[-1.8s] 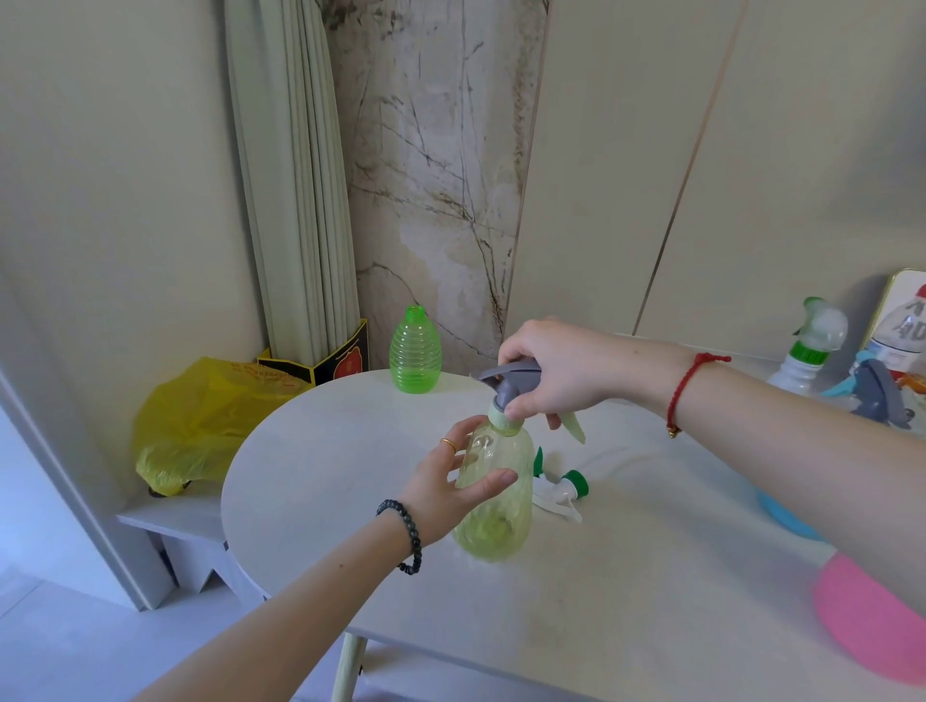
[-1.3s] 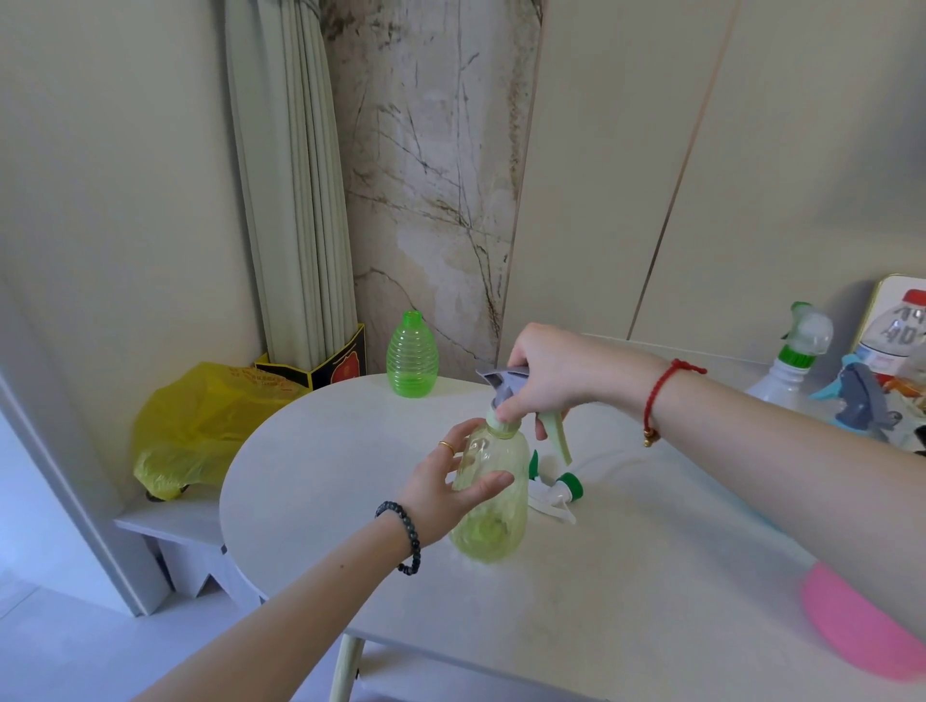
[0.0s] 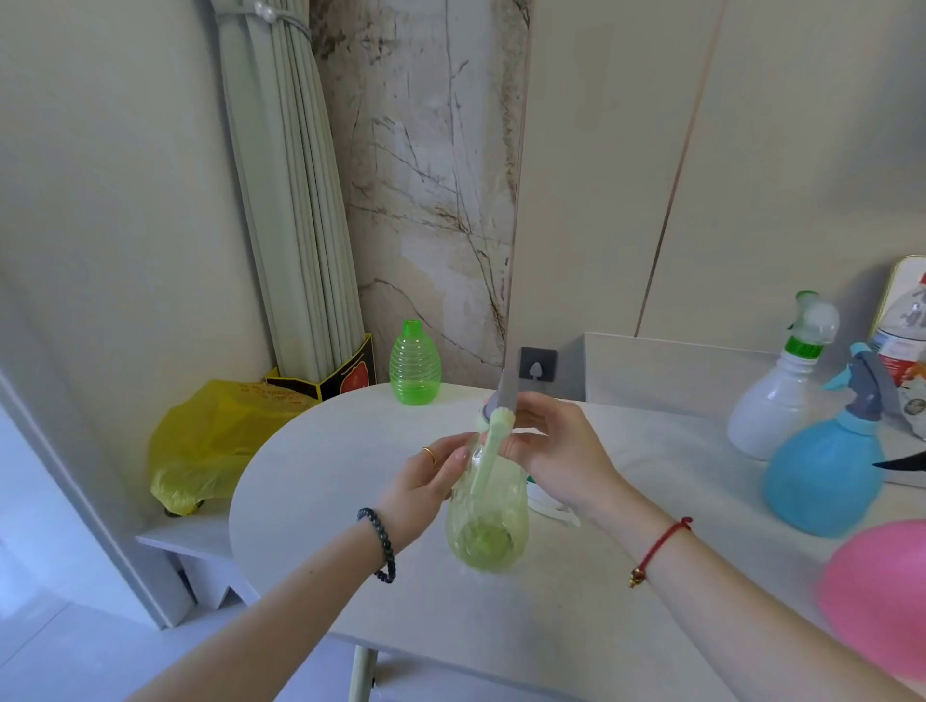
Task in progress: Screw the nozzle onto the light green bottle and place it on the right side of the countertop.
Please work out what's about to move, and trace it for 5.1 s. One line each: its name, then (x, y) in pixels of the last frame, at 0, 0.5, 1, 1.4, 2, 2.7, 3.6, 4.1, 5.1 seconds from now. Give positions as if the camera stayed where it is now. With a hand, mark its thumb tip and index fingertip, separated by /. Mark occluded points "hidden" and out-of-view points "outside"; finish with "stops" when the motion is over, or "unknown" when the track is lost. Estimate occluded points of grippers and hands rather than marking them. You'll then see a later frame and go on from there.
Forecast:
light green translucent bottle: (488, 510) (488, 506) (490, 508) (491, 507) (490, 509) (489, 510) (490, 507) (492, 511) (627, 402)
gray spray nozzle with pale green trigger: (502, 400) (488, 399) (488, 398) (493, 397) (492, 397) (492, 398) (494, 398) (498, 399) (636, 290)
left hand: (465, 450)/(486, 440) (486, 338)/(494, 321) (483, 380)/(502, 372) (490, 380)/(508, 373) (489, 379)/(507, 372) (494, 379)/(510, 371) (494, 379)/(510, 370) (493, 380)/(508, 373) (613, 406)/(615, 372)
right hand: (477, 437)/(480, 415) (462, 423)/(501, 422) (479, 429)/(478, 412) (461, 434)/(486, 404) (479, 441)/(485, 407) (457, 442)/(483, 406) (484, 434)/(484, 406) (475, 442)/(488, 412) (597, 451)/(638, 368)

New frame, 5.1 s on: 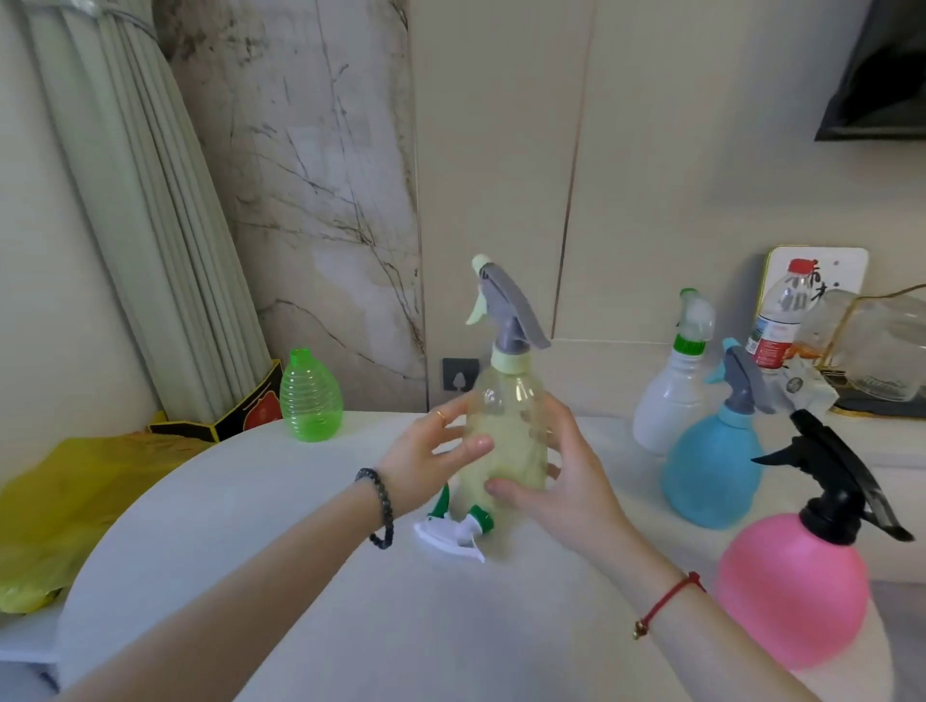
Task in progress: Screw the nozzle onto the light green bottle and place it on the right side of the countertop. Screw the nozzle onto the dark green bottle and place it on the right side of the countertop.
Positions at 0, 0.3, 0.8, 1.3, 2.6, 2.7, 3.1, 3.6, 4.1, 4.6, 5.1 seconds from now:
light green translucent bottle: (506, 431) (590, 392) (593, 405) stops
gray spray nozzle with pale green trigger: (506, 308) (603, 303) (608, 321) stops
dark green ribbed bottle: (311, 397) (311, 397) (311, 397) (311, 397) (389, 570) (387, 571) (388, 573) stops
white spray nozzle with green trigger and collar: (454, 531) (454, 531) (454, 531) (447, 539) (461, 306) (484, 293) (438, 399) (399, 465) (413, 463) (408, 458) (403, 469)
left hand: (494, 437)/(496, 398) (581, 390)/(578, 362) (562, 396)/(549, 365) (327, 389)/(266, 348) (428, 594)/(394, 502) (428, 594)/(397, 501) (429, 596)/(398, 500) (428, 595)/(394, 502) (429, 593)/(392, 493) stops
right hand: (483, 488)/(517, 393) (560, 420)/(600, 373) (583, 432)/(635, 398) (468, 522)/(424, 510) (422, 359)/(428, 336) (433, 351)/(441, 324) (398, 465)/(409, 430) (386, 504)/(378, 487) (375, 508)/(400, 493) (377, 514)/(403, 492) (403, 502)/(347, 472)

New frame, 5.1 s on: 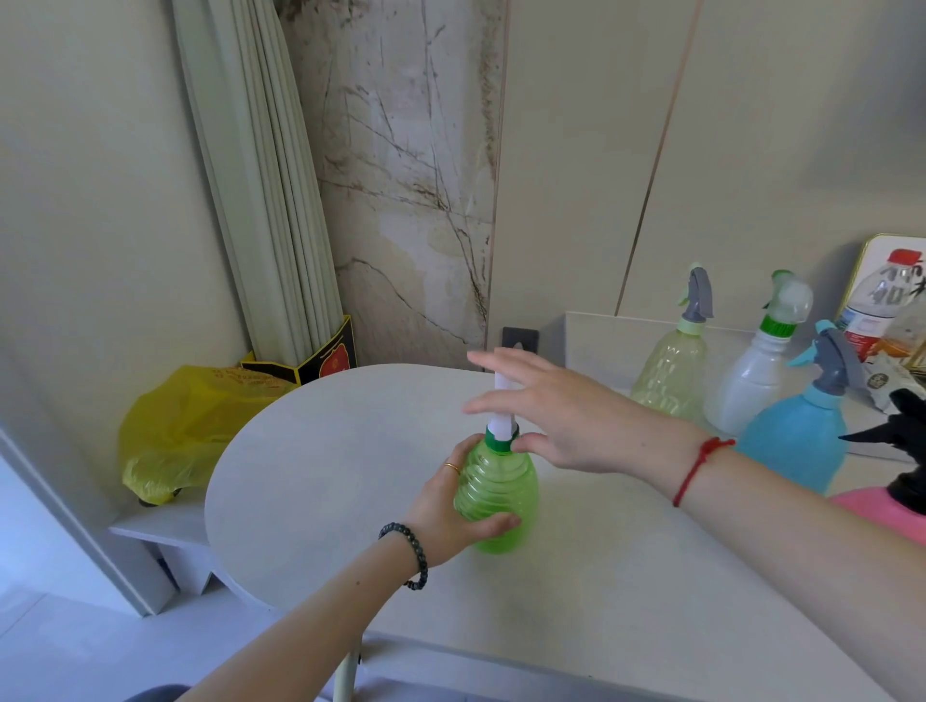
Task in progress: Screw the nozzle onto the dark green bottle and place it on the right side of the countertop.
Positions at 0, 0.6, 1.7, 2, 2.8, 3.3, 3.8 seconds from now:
dark green ribbed bottle: (498, 495) (498, 495) (498, 495) (506, 494) (513, 499) (544, 490) (702, 445)
white spray nozzle with green trigger and collar: (502, 410) (493, 415) (511, 413) (518, 405) (527, 407) (546, 401) (723, 378)
left hand: (522, 513)/(491, 431) (519, 515)/(493, 436) (523, 515)/(494, 433) (541, 524)/(488, 427) (520, 516)/(506, 448) (539, 503)/(527, 443) (703, 465)/(671, 410)
right hand: (508, 435)/(461, 404) (486, 447)/(498, 418) (470, 385)/(478, 360) (508, 467)/(519, 441) (501, 450)/(505, 430) (521, 546)/(563, 458) (665, 465)/(711, 427)

